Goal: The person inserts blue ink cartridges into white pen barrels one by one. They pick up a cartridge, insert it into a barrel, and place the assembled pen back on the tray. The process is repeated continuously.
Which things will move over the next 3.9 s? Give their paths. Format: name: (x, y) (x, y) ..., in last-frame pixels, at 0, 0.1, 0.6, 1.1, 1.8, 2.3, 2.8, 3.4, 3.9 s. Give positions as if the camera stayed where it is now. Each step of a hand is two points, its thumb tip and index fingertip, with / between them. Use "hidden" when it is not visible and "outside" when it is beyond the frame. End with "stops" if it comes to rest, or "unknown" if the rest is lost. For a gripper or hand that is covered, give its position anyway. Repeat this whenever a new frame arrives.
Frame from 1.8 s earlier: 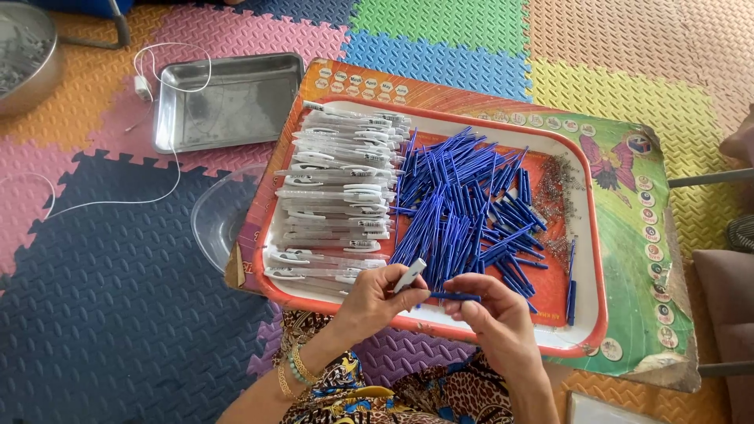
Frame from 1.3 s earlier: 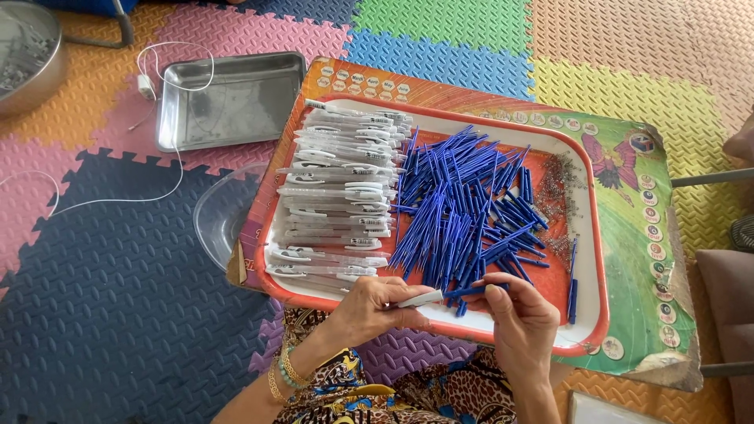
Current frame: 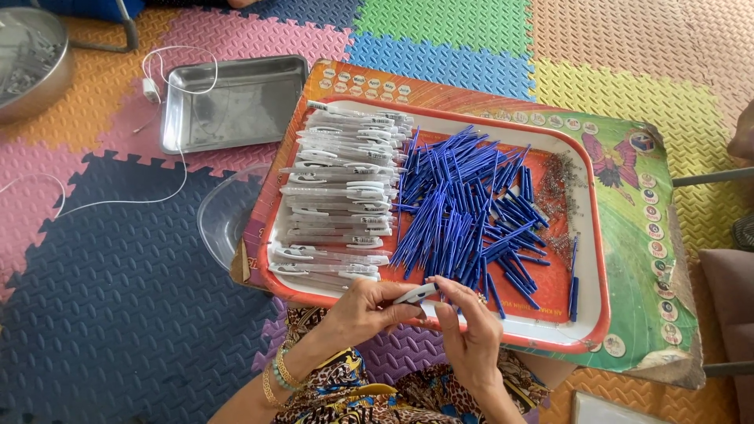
white pen barrel: (408, 298) (407, 294) (325, 278) (222, 243) hidden hidden hidden hidden hidden
short blue pen plunger: (436, 287) (437, 282) (311, 240) (228, 212) hidden hidden hidden hidden hidden
thin blue ink cartridge: hidden hidden hidden (441, 218) (513, 259) (587, 305) (584, 307) (599, 284) (594, 285)
left hand: (418, 313)/(432, 291) (416, 311)/(430, 286) (320, 290)/(343, 274) (220, 222)/(202, 206) (383, 260)/(385, 250) (501, 258)/(502, 257) (522, 248)/(522, 253) (528, 254)/(525, 251) (531, 259)/(529, 255)
right hand: (441, 306)/(438, 282) (447, 307)/(445, 277) (469, 277)/(477, 246) (433, 230)/(439, 206) (523, 255)/(516, 251) (614, 279)/(609, 280) (609, 282)/(605, 282) (631, 289)/(638, 296) (636, 291)/(638, 296)

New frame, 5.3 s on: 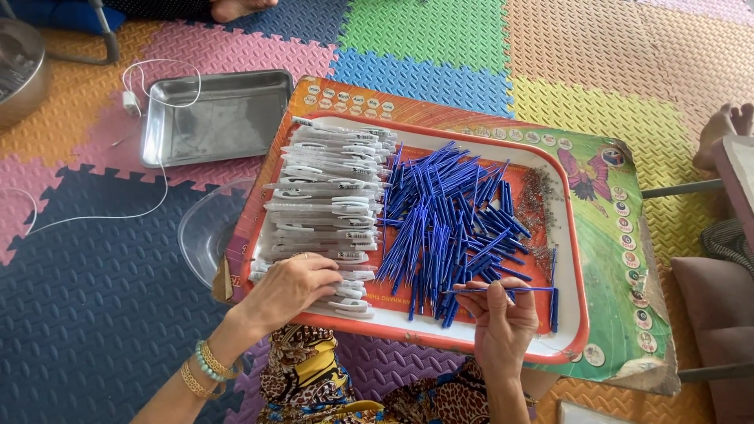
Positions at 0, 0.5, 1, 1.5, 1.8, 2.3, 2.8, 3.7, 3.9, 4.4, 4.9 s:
white pen barrel: (330, 277) (338, 250) (370, 267) (400, 317) (404, 331) (399, 321) (411, 312) (413, 313) stops
short blue pen plunger: hidden hidden hidden hidden hidden (483, 269) (484, 275) (466, 299) (466, 300) (457, 310) (453, 304)
thin blue ink cartridge: (501, 290) (479, 302) (490, 304) (485, 311) (437, 305) hidden hidden hidden hidden hidden hidden
left hand: (330, 297)/(339, 281) (317, 232)/(307, 210) (338, 253)/(323, 236) (378, 334)/(388, 317) (402, 352)/(416, 329) (403, 326)/(422, 308) (413, 325)/(426, 295) (416, 330)/(429, 298) (415, 328)/(430, 300) (417, 339)/(437, 311) (418, 335)/(438, 310)
right hand: (496, 288)/(494, 284) (471, 299)/(469, 295) (482, 299)/(481, 294) (451, 315)/(453, 306) (430, 362)/(425, 304) (479, 279)/(475, 258) (505, 290)/(499, 274) (491, 297)/(482, 291) (491, 298)/(483, 293) (465, 309)/(458, 301) (463, 314)/(458, 293)

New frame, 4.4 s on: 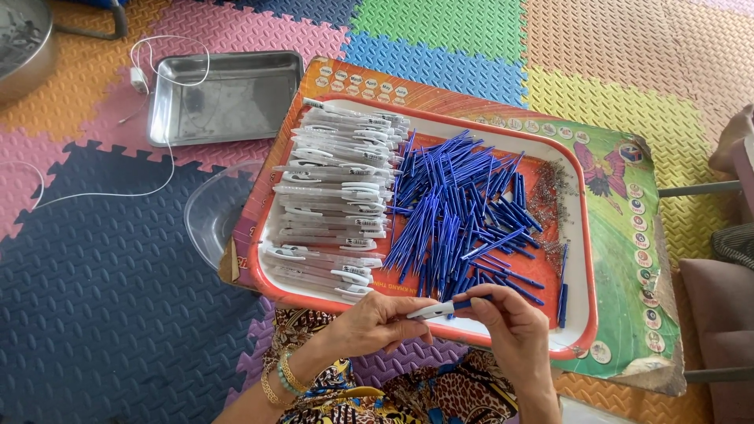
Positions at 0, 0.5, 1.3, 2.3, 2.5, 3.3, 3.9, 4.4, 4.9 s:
white pen barrel: (423, 312) (422, 309) (351, 297) hidden hidden hidden hidden hidden hidden
short blue pen plunger: (465, 304) (462, 297) (379, 284) hidden hidden hidden hidden hidden hidden
thin blue ink cartridge: hidden hidden hidden (467, 264) (532, 252) (558, 253) (536, 288) (503, 292) (488, 291)
left hand: (424, 330)/(445, 303) (425, 327)/(446, 303) (350, 300)/(371, 289) (306, 229)/(303, 197) (346, 257)/(351, 226) (431, 298)/(436, 268) (453, 295)/(455, 285) (453, 295)/(454, 288) (443, 298)/(443, 287)
right hand: (474, 303)/(466, 295) (473, 308)/(468, 287) (482, 298)/(478, 277) (450, 258)/(453, 256) (515, 263)/(518, 248) (535, 279)/(531, 273) (506, 286)/(507, 284) (472, 296)/(479, 287) (467, 294)/(471, 290)

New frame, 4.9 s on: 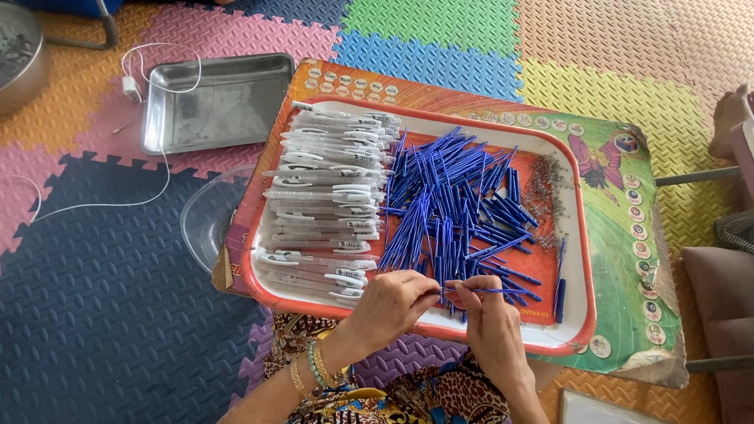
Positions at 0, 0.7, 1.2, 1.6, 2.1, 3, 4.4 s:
white pen barrel: hidden hidden hidden (331, 283) (334, 293) (397, 284) (399, 286)
thin blue ink cartridge: (483, 290) (471, 289) (494, 290) (445, 283) (406, 278) hidden hidden
left hand: (437, 298)/(438, 286) (423, 303)/(421, 277) (393, 270)/(394, 248) (343, 292)/(349, 269) (348, 300)/(352, 286) (401, 302)/(418, 273) (420, 297)/(426, 294)
right hand: (461, 293)/(465, 289) (447, 296)/(449, 294) (464, 295)/(463, 292) (425, 293)/(425, 286) (379, 288)/(379, 285) (519, 260)/(513, 249) (447, 317)/(441, 297)

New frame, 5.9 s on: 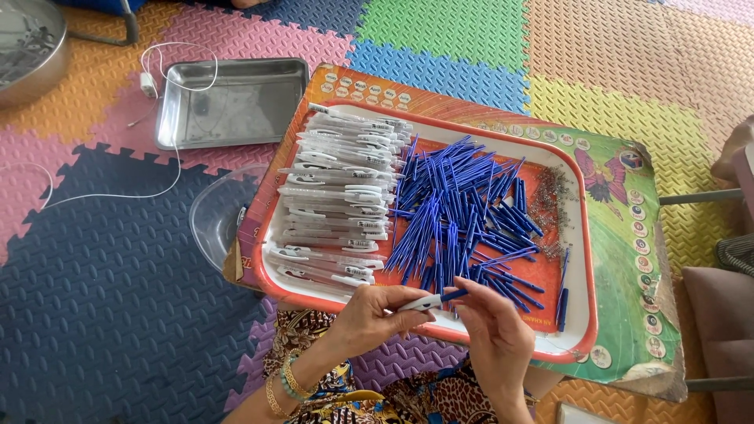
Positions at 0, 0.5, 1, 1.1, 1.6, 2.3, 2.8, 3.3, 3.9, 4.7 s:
white pen barrel: (412, 306) (349, 284) (221, 263) (197, 248) hidden hidden hidden hidden hidden hidden
short blue pen plunger: (454, 294) (369, 271) (233, 229) (203, 217) hidden hidden hidden hidden hidden hidden
thin blue ink cartridge: hidden hidden hidden hidden (435, 238) (484, 266) (464, 289) (463, 293) (450, 296) (422, 291)
left hand: (428, 320)/(439, 297) (346, 296)/(364, 275) (226, 267)/(236, 250) (202, 253)/(207, 240) (211, 201)/(193, 180) (392, 295)/(397, 291) (416, 301)/(413, 292) (404, 290)/(401, 279) (374, 308)/(379, 285) (359, 304)/(356, 288)
right hand: (462, 307)/(467, 281) (488, 293)/(497, 262) (438, 293)/(435, 274) (442, 288)/(439, 271) (426, 258)/(430, 235) (459, 280)/(452, 279) (458, 292)/(462, 287) (445, 292)/(446, 290) (425, 298)/(425, 297) (399, 296)/(402, 295)

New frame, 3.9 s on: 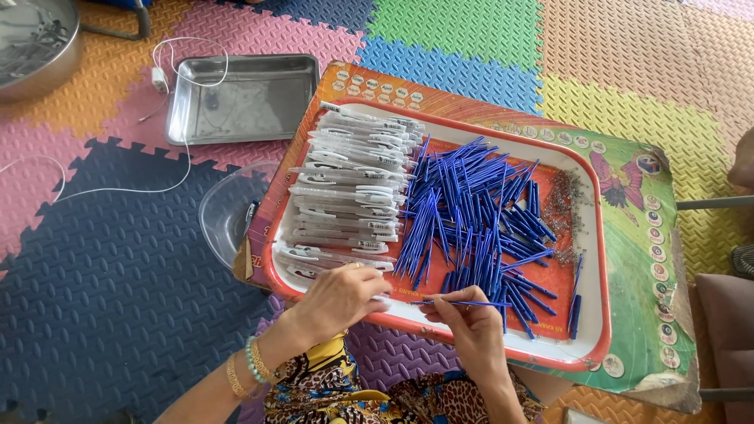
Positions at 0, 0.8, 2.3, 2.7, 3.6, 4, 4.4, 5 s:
white pen barrel: (353, 297) (358, 297) (383, 296) (404, 298) (417, 295) (416, 284) (413, 297) (409, 306)
short blue pen plunger: hidden hidden hidden hidden (522, 246) (441, 298) (487, 283) (460, 297)
thin blue ink cartridge: (462, 303) (433, 297) (478, 295) (482, 296) hidden hidden hidden hidden
left hand: (384, 313)/(390, 290) (369, 308)/(366, 292) (390, 305)/(388, 293) (412, 301)/(419, 291) (424, 309)/(436, 284) (435, 300)/(437, 278) (422, 309)/(436, 283) (423, 317)/(433, 296)
right hand: (436, 304)/(437, 303) (410, 301)/(413, 300) (446, 298)/(449, 296) (436, 306)/(439, 295) (523, 254)/(524, 245) (432, 313)/(433, 302) (495, 285)/(481, 269) (457, 303)/(454, 292)

